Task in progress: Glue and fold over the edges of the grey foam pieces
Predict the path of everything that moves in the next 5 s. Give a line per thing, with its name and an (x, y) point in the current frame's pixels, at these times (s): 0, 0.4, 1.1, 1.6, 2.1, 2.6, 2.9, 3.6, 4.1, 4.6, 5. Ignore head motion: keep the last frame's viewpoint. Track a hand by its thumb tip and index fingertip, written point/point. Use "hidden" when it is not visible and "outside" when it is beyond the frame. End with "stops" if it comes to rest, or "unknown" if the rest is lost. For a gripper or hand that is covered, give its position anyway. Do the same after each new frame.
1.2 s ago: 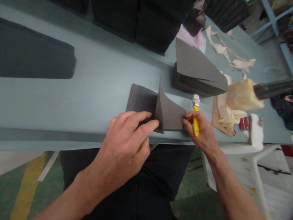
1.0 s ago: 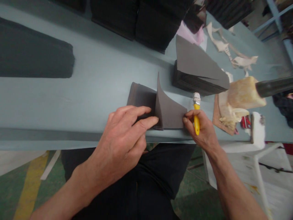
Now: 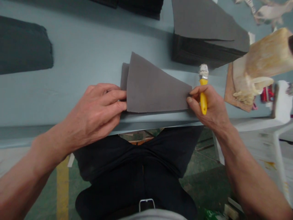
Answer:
left hand: (120, 112)/(128, 111) (120, 122)/(129, 114) (119, 120)/(129, 112) (118, 119)/(127, 112) (116, 121)/(127, 112) (120, 121)/(128, 106) (120, 92)/(120, 94) (128, 99)/(129, 96) (127, 95)/(130, 92) (129, 94)/(129, 91) (126, 95)/(125, 89)
right hand: (187, 100)/(190, 96) (187, 100)/(190, 94) (185, 99)/(187, 94) (186, 99)/(184, 96) (188, 99)/(183, 96) stops

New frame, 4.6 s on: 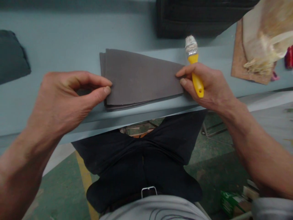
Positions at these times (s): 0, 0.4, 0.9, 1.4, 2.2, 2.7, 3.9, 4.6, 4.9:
left hand: (109, 87)/(110, 85) (106, 90)/(107, 83) (109, 91)/(108, 83) (111, 84)/(104, 78) (110, 86)/(107, 80) (110, 93)/(112, 87) (109, 101)/(112, 86) (110, 101)/(114, 88) (110, 101)/(114, 88)

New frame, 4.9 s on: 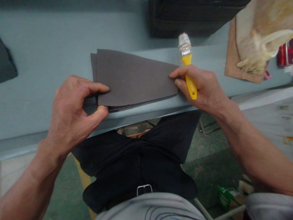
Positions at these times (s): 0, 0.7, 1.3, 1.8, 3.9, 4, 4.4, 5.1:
yellow-handled glue brush: (188, 66) (188, 65) (188, 65) (189, 66) (186, 70) (185, 71) (183, 73) (184, 74)
grey tapered foam piece: (134, 78) (134, 79) (135, 78) (134, 78) (132, 80) (134, 81) (135, 80) (140, 81)

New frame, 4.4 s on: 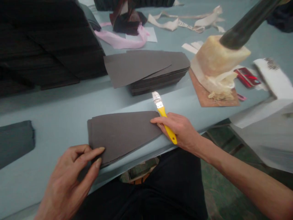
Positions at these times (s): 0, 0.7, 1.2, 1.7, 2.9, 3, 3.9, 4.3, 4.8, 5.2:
yellow-handled glue brush: (164, 117) (164, 119) (165, 117) (176, 119) (145, 122) (146, 123) (167, 119) (160, 121) (157, 122) (163, 121)
grey tapered foam piece: (125, 133) (127, 131) (126, 132) (127, 133) (128, 127) (126, 127) (124, 137) (116, 140) (112, 142) (113, 142)
left hand: (96, 164)/(105, 149) (134, 144)/(133, 125) (132, 142)/(130, 120) (133, 141)/(131, 118) (126, 141)/(124, 114) (125, 140)/(120, 114) (68, 144)/(72, 117) (47, 143)/(78, 114) (55, 138)/(84, 114) (82, 135)/(87, 116)
right hand: (158, 125)/(151, 123) (158, 126)/(152, 124) (158, 124)/(152, 123) (167, 125)/(161, 121) (132, 135)/(133, 124) (132, 134)/(133, 124) (148, 128)/(153, 116) (143, 131)/(148, 116) (139, 133)/(144, 117) (144, 132)/(148, 117)

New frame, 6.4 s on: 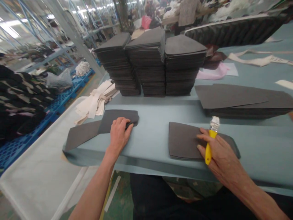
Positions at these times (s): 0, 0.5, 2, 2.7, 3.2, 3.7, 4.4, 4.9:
yellow-handled glue brush: (212, 139) (212, 138) (181, 145) (277, 140) (265, 142) (263, 142) (263, 141) (266, 140)
dark blue-grey tapered piece: (117, 120) (118, 119) (149, 140) (198, 138) (198, 139) (197, 139) (192, 139) (191, 140)
left hand: (133, 125)/(129, 121) (124, 118)/(121, 116) (136, 136)/(133, 135) (180, 140)/(176, 133) (180, 139)/(179, 137) (178, 138)/(180, 136) stops
right hand: (198, 147)/(196, 139) (199, 146)/(197, 138) (172, 148)/(169, 150) (246, 140)/(257, 141) (239, 142)/(248, 145) (237, 141)/(249, 144) (240, 141)/(249, 144) (242, 142)/(249, 144)

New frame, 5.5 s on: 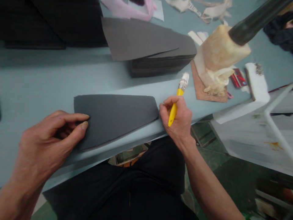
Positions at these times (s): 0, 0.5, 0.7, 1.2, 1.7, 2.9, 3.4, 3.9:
yellow-handled glue brush: (178, 99) (151, 108) (153, 109) (152, 110) (155, 109) (166, 110) (221, 78) (202, 47)
dark blue-grey tapered piece: (115, 118) (119, 118) (119, 119) (113, 118) (109, 116) stops
grey tapered foam piece: (137, 39) (137, 39) (137, 39) (137, 39) (137, 39) (157, 45) (151, 49) (157, 46)
left hand: (88, 123)/(91, 118) (86, 125)/(92, 122) (86, 125)/(90, 119) (78, 122)/(81, 118) (102, 42)/(93, 61) (150, 55)/(127, 23) (144, 68)/(124, 16) unknown
right hand: (164, 107)/(165, 106) (137, 117)/(136, 118) (137, 117)/(137, 119) (141, 113)/(138, 118) (147, 113)/(142, 115) (153, 115)/(153, 111) (192, 79)/(203, 74) (175, 69)/(190, 50)

